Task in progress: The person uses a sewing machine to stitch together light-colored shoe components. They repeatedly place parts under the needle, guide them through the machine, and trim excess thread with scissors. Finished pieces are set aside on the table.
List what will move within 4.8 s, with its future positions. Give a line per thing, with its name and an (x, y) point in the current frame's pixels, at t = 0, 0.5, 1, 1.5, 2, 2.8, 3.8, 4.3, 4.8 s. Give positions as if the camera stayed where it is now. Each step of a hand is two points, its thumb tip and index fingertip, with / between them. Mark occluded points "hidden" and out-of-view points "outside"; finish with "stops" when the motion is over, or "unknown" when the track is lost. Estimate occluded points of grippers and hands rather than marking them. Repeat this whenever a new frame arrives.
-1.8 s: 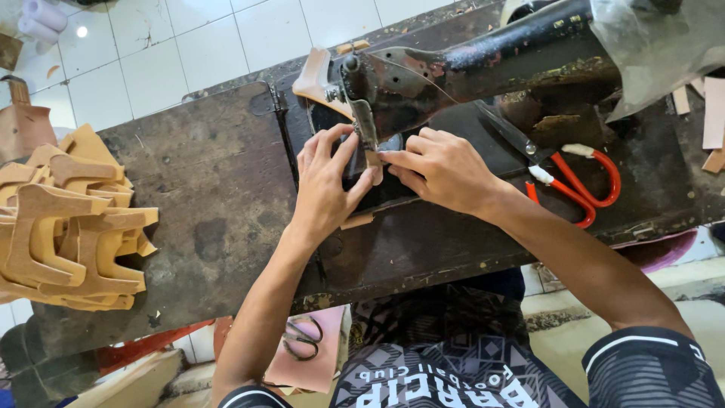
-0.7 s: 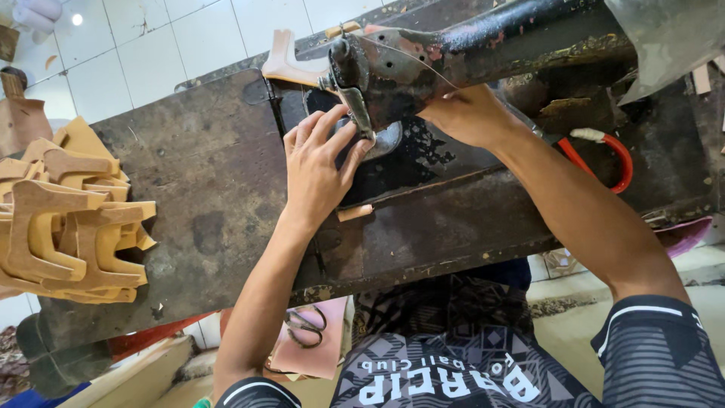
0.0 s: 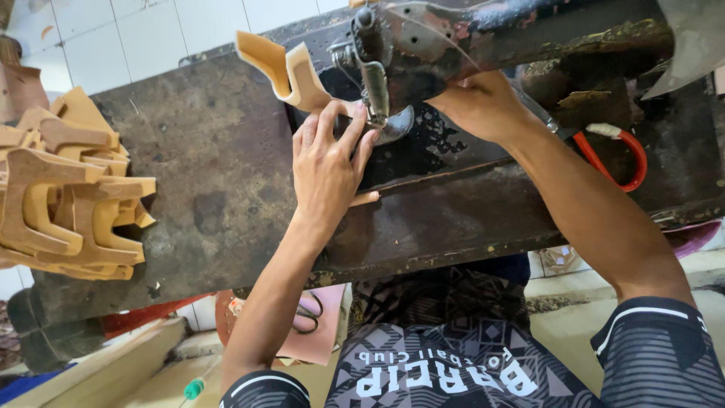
Y-shaped beige leather sandal upper: (301, 88) (288, 101) (302, 112) (307, 166) (372, 179) (397, 184) (407, 186) stops
left hand: (372, 137)/(362, 108) (368, 141)/(355, 112) (370, 154)/(362, 126) (370, 167)/(370, 132) (380, 153)/(377, 128) outside (390, 136)/(382, 121) (389, 144)/(382, 128) (389, 141)/(383, 127)
right hand: (431, 89)/(427, 100) (427, 85)/(421, 85) (431, 91)/(428, 93) (418, 89)/(411, 89) (420, 101)/(417, 103) (406, 134)/(398, 124) (404, 137)/(395, 116) stops

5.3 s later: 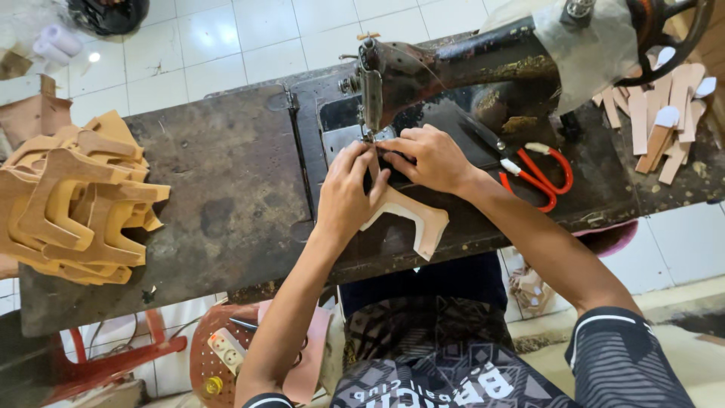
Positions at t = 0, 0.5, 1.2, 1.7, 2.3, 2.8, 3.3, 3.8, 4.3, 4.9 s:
Y-shaped beige leather sandal upper: (394, 201) (394, 203) (394, 199) (392, 196) (391, 194) (390, 192) (393, 193) (386, 186) (384, 174) (382, 167)
left hand: (385, 171)/(372, 150) (382, 179)/(371, 154) (380, 179)/(371, 154) (379, 179)/(369, 155) (378, 178)/(368, 155) (378, 175)/(367, 151) (380, 179)/(368, 153) (376, 179)/(363, 150) (367, 166)/(351, 137) (368, 160)/(351, 133)
right hand: (390, 160)/(380, 145) (388, 164)/(379, 151) (386, 165)/(378, 151) (386, 165)/(378, 151) (387, 166)/(378, 149) (388, 163)/(378, 147) (388, 164)/(377, 149) (391, 166)/(379, 152) (392, 166)/(378, 152) (407, 165)/(397, 154)

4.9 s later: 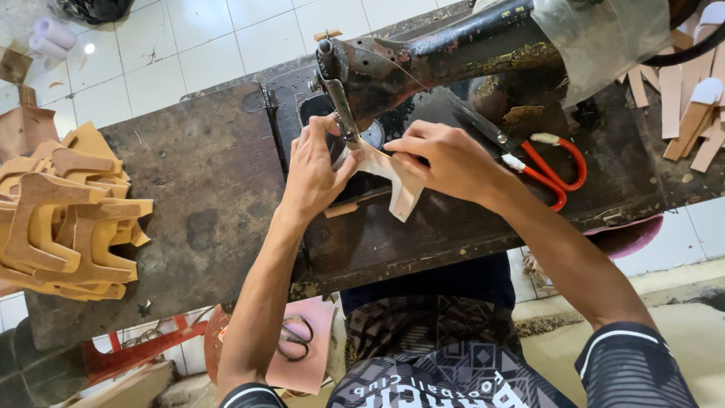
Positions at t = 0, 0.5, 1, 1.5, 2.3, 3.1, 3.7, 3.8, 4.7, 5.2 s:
Y-shaped beige leather sandal upper: (374, 160) (378, 154) (374, 147) (378, 144) (315, 181) (295, 154) (296, 142) (298, 143) (298, 145) (296, 134)
small white fastener tab: hidden hidden hidden hidden hidden (403, 164) (367, 149) (366, 149) (361, 150) (360, 142)
black sewing machine handwheel: (689, 11) outside outside outside outside outside outside outside outside outside
left hand: (358, 154)/(337, 125) (357, 147)/(335, 130) (357, 145)/(337, 125) (351, 143)/(336, 144) (299, 182)/(293, 194) (365, 170)/(353, 153) (364, 177)/(355, 164) (365, 179)/(357, 168) (363, 175)/(357, 159) (358, 168)/(359, 140)

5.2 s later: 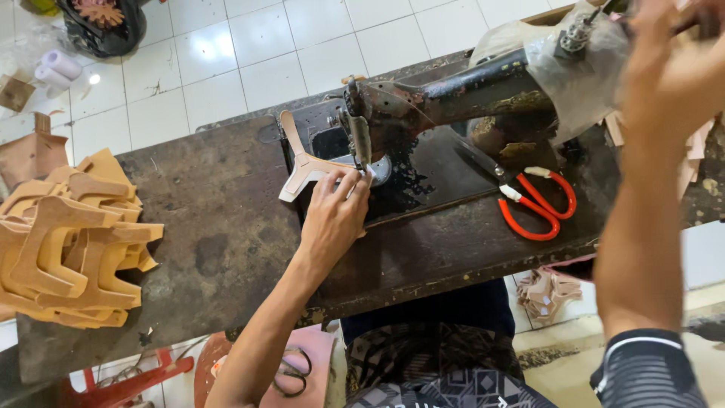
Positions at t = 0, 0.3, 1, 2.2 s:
Y-shaped beige leather sandal upper: (308, 165) (309, 163) (322, 131) (357, 217)
small white fastener tab: (368, 173) (369, 173) (360, 173) (385, 184)
black sewing machine handwheel: (663, 34) (662, 40) (653, 64) (653, 64)
left hand: (365, 198)/(367, 172) (362, 200)/(367, 172) (351, 190)/(352, 178) (374, 197)/(363, 185)
right hand: (634, 27)/(645, 32) (692, 21)/(703, 3) (377, 111)/(358, 85) (385, 148)/(376, 147)

